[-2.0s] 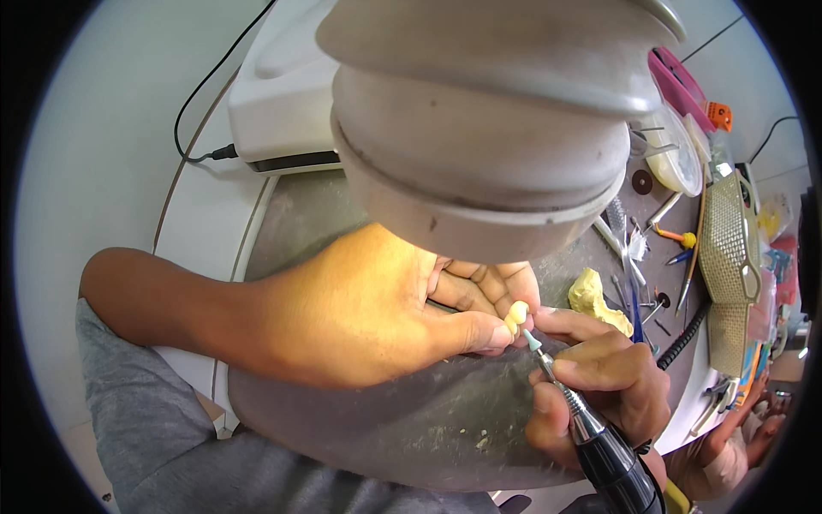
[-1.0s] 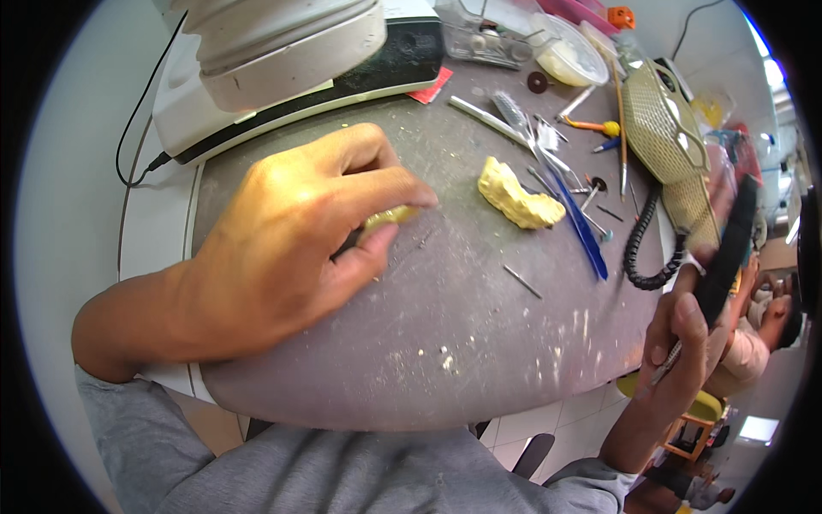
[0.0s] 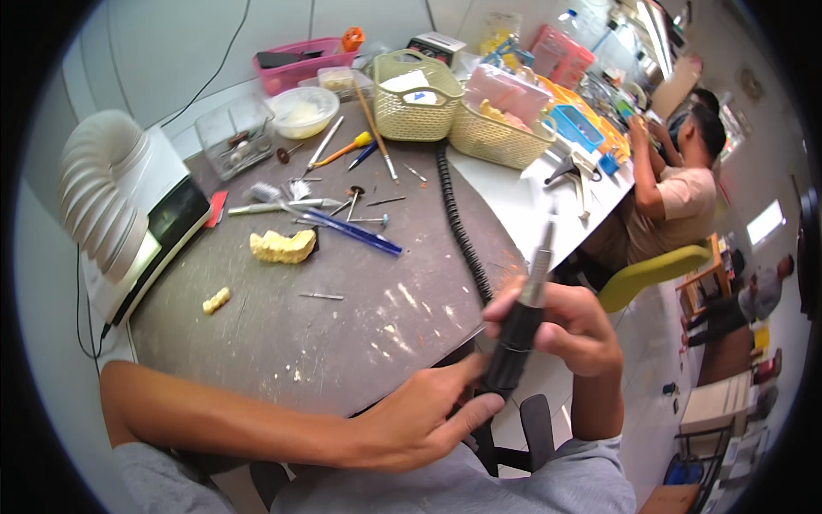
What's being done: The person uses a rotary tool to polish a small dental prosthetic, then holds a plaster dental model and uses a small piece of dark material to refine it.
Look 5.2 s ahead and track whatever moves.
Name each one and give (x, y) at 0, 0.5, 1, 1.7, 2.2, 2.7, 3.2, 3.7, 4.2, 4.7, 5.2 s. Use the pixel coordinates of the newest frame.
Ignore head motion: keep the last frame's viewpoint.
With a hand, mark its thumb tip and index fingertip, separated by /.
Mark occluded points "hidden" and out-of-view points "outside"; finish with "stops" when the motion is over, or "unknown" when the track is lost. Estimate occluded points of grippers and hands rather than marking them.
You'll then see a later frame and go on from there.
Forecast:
black rotary handpiece: (520, 328) (480, 309) (506, 342) (491, 348) (486, 354) (480, 348) (476, 340) (468, 338) (447, 330) (450, 337) (452, 352)
green-tipped polishing bur: (554, 208) (482, 205) (384, 203) stops
thin metal bur: (321, 296) (321, 296) (321, 296) (432, 199) (445, 229) (422, 240) (412, 235) (429, 251) (392, 229) (408, 255) (414, 274)
left hand: (496, 403)/(500, 360) (499, 376)/(485, 338) (499, 397)/(485, 353) (494, 402)/(484, 351) (491, 405)/(480, 374) (493, 399)/(485, 366) (498, 391)/(488, 358) (496, 389)/(487, 352) (487, 383)/(480, 356) (484, 392)/(487, 364) (484, 407)/(485, 383)
right hand: (546, 338)/(495, 310) (481, 242)/(463, 250) (379, 216)/(376, 192) (442, 185)/(438, 165) (450, 224)/(447, 197) (431, 228)/(425, 219) (419, 226)/(416, 221) (445, 267)/(454, 267) (427, 308)/(444, 318) (471, 47)/(477, 47) (426, 57)/(430, 59)

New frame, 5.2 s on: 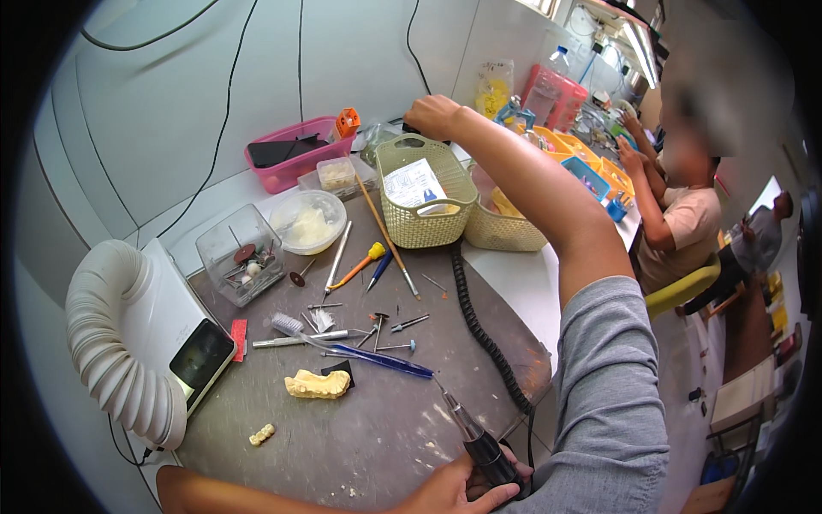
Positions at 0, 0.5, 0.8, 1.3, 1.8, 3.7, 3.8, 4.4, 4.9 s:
small ivory dental bridge: (262, 434) (262, 434) (262, 434) (262, 434) hidden hidden hidden (272, 417) (256, 437)
black rotary handpiece: (482, 447) (486, 448) (482, 448) outside (536, 444) (535, 407) (535, 407) (494, 459) (329, 438)
thin metal bur: (439, 385) (452, 390) (433, 406) outside (417, 473) (437, 384) (439, 381) (378, 438) (264, 414)
left hand: (514, 491)/(513, 468) (517, 492)/(518, 472) (516, 489)/(522, 460) (508, 510)/(542, 484) (473, 102)/(486, 90) (394, 397)/(393, 375) (353, 420)/(353, 397) (270, 433)/(273, 406) (241, 432)/(263, 420)
right hand: (417, 125)/(421, 126) (422, 103)/(407, 99) (553, 212)/(533, 206) outside (470, 475)/(442, 465) (455, 403)/(450, 387) (456, 399)/(451, 382) (410, 458)/(406, 441) (296, 445)/(281, 410)

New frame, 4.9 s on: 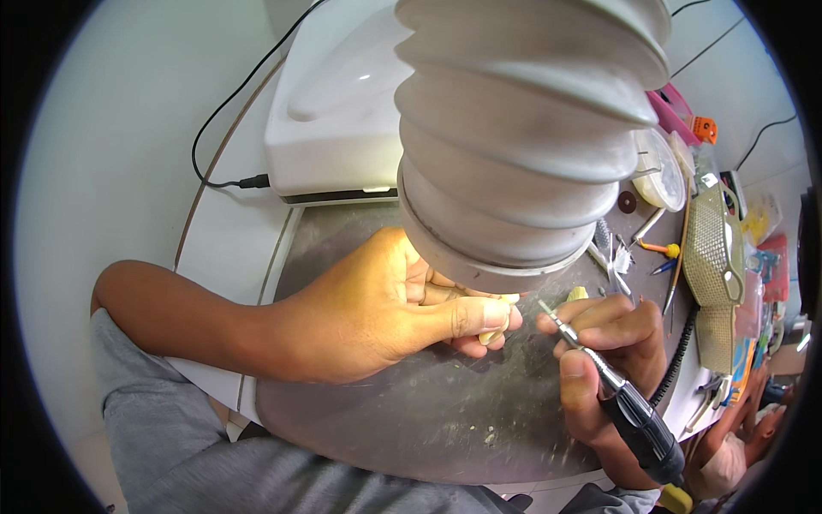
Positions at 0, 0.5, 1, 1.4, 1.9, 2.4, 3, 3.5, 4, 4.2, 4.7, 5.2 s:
small ivory dental bridge: (498, 319) (518, 312) (515, 315) (519, 317) (516, 315) (513, 315) (514, 316) (514, 315) (523, 320) (515, 317) stops
black rotary handpiece: (632, 418) (618, 438) (615, 433) (614, 434) (614, 430) (611, 428) (611, 427) (613, 427) (618, 437) (617, 430) stops
thin metal bur: (546, 310) (537, 327) (533, 320) (531, 323) (529, 320) (526, 323) (525, 324) (527, 323) (537, 325) (533, 319) stops
left hand: (516, 311)/(520, 306) (523, 307)/(529, 289) stops
right hand: (542, 373)/(591, 334) (531, 387)/(583, 355) (526, 383)/(576, 352) (536, 387)/(575, 355) (522, 387)/(571, 355) (522, 384)/(566, 352) (520, 385)/(563, 353) (522, 388)/(565, 353) (527, 387)/(571, 354) (528, 384)/(574, 348) (529, 383)/(568, 352) (541, 386)/(576, 351)

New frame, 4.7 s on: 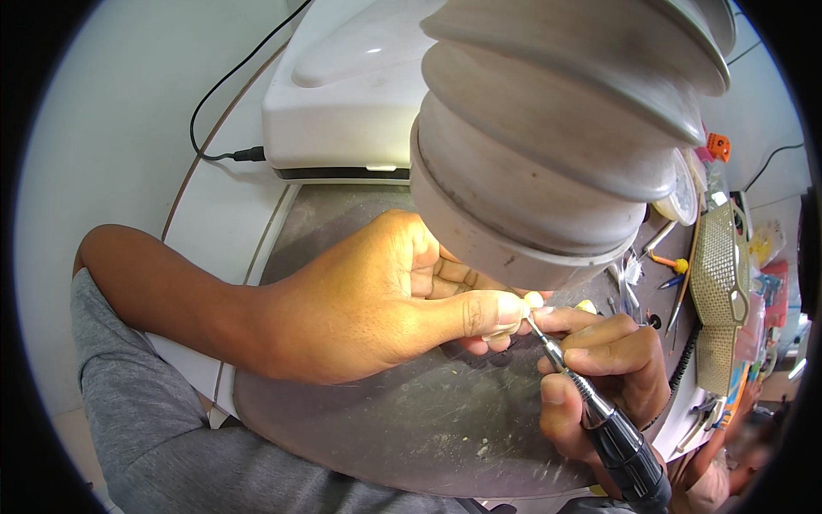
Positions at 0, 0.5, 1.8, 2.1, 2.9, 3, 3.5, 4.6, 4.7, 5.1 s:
small ivory dental bridge: (519, 317) (517, 319) (516, 324) (512, 327) (510, 328) (508, 328) (511, 326) (512, 334) stops
black rotary handpiece: (619, 443) (619, 441) (625, 436) (627, 432) (627, 433) (626, 432) (628, 433) (631, 428) stops
thin metal bur: (532, 323) (536, 320) (533, 330) (530, 334) (530, 335) (528, 334) (531, 332) (529, 340) stops
left hand: (516, 311)/(528, 293) (513, 311)/(529, 293) (510, 310)/(530, 296) (509, 315)/(527, 303) (511, 314)/(527, 306) (511, 314)/(526, 306) (516, 314)/(531, 304) (517, 324)/(534, 318) stops

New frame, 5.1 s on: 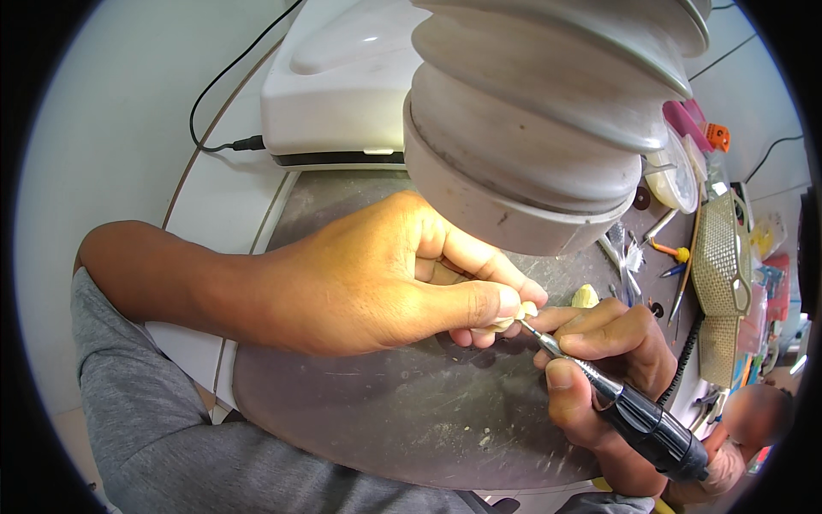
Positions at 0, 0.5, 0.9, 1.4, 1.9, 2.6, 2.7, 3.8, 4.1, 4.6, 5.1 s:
black rotary handpiece: (637, 415) (639, 413) (637, 411) (641, 417) (636, 435) (626, 424) (628, 425) (629, 419) (631, 419) (631, 422) (637, 424)
thin metal bur: (527, 326) (527, 326) (528, 324) (531, 325) (548, 326) (528, 319) (528, 320) (529, 318) (532, 318) (526, 323) (533, 317)
left hand: (516, 306)/(532, 302) (518, 307)/(533, 303) (517, 306)/(533, 302) (516, 305)/(532, 301) (514, 317)/(525, 303) (508, 322)/(518, 308) stops
right hand: (532, 374)/(570, 343) (530, 376)/(572, 343) (533, 374)/(573, 341) (540, 378)/(579, 343) (552, 382)/(591, 349) (532, 378)/(572, 343) (532, 376)/(571, 343) (534, 374)/(576, 343) (539, 375)/(578, 343) (546, 385)/(580, 348) (545, 376)/(583, 344)

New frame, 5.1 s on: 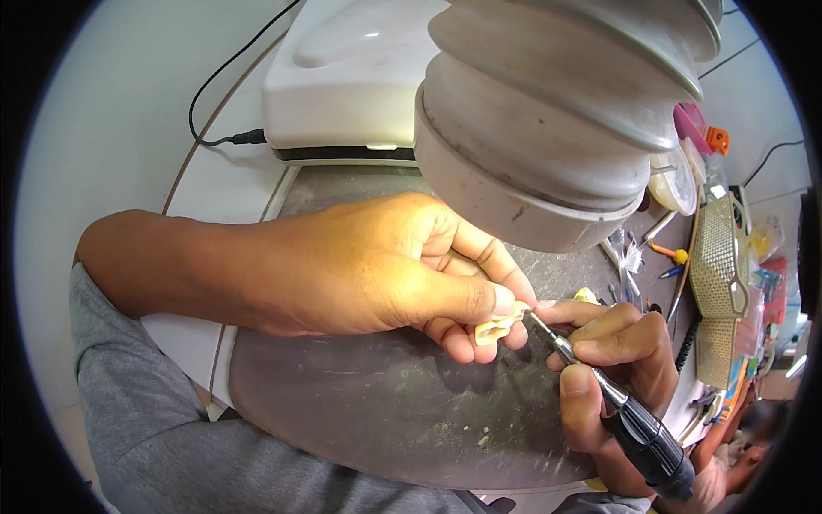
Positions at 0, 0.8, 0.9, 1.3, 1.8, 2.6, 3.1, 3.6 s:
small ivory dental bridge: (500, 324) (506, 314) (520, 312) (530, 319) (535, 319) (527, 316) (530, 303) (521, 295)
black rotary handpiece: (638, 427) (639, 427) (631, 423) (605, 419) (611, 418) (637, 437) (619, 450) (612, 446)
thin metal bur: (536, 319) (571, 305) (609, 264) (607, 262) (609, 262) (601, 294) (541, 342) (529, 334)
left hand: (520, 304)/(524, 311) (515, 305)/(528, 295) (518, 308)/(530, 288) (514, 330)/(537, 300) (519, 327)/(539, 294) (516, 333)/(530, 306) (527, 313)/(534, 295) (514, 314)/(527, 288)
right hand: (547, 378)/(585, 346) (569, 371)/(604, 339) (550, 367)/(590, 328) (517, 345)/(581, 319) (522, 346)/(583, 319) (555, 379)/(586, 333) (530, 403)/(586, 371) (522, 395)/(572, 369)

